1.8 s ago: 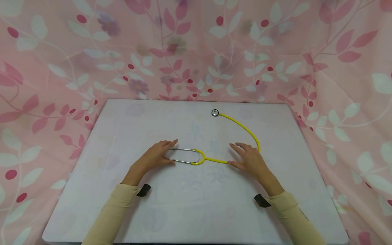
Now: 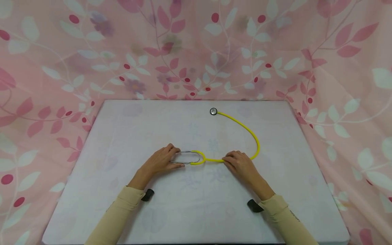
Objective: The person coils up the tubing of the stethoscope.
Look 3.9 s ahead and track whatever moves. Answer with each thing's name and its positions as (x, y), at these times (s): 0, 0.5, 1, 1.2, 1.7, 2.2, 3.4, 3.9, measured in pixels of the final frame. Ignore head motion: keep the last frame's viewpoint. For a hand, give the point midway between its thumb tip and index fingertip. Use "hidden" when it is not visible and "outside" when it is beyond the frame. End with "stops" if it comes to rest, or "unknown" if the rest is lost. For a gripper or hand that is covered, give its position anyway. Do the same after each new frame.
yellow stethoscope: (211, 160) (209, 155) (205, 144) (202, 139) (203, 140) (202, 147) (206, 147) (207, 144)
left hand: (180, 160) (179, 157) (173, 149) (169, 145) (172, 143) (180, 146) (185, 149) (184, 149)
right hand: (223, 162) (222, 159) (221, 154) (225, 154) (216, 162) (194, 172) (189, 163) (189, 163)

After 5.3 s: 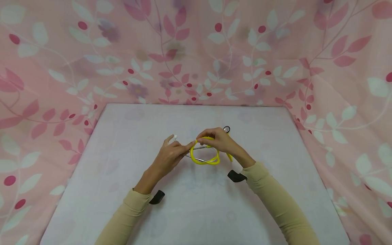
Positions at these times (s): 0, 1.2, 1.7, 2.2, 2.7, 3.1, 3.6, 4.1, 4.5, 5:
yellow stethoscope: (207, 154) (203, 150) (198, 140) (190, 137) (194, 143) (202, 154) (204, 157) (206, 151) (203, 141) (195, 137)
left hand: (190, 151) (187, 150) (183, 138) (176, 132) (185, 139) (193, 153) (198, 159) (198, 150) (195, 139) (188, 134)
right hand: (197, 142) (202, 142) (203, 153) (203, 177) (197, 176) (204, 136) (207, 124) (205, 134) (201, 145) (195, 156)

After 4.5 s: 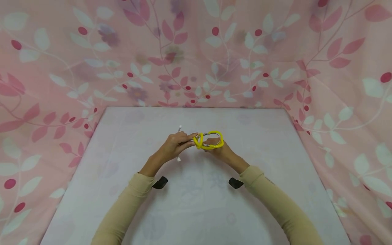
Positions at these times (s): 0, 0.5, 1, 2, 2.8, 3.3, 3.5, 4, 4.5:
yellow stethoscope: (202, 143) (194, 139) (194, 142) (202, 154) (201, 149) (196, 142) (193, 140) (189, 140) (192, 145)
left hand: (194, 141) (186, 136) (187, 141) (194, 156) (194, 149) (189, 142) (186, 140) (182, 139) (186, 145)
right hand: (200, 147) (194, 157) (198, 156) (206, 140) (201, 145) (196, 149) (195, 155) (196, 161) (197, 157)

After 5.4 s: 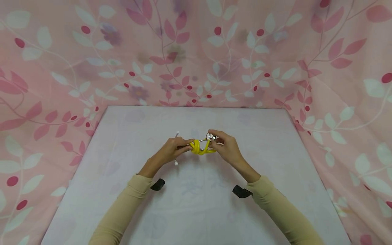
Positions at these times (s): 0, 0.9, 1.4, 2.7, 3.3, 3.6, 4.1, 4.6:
right hand: (208, 138) (207, 147) (207, 149) (203, 154) (206, 156) (208, 155) stops

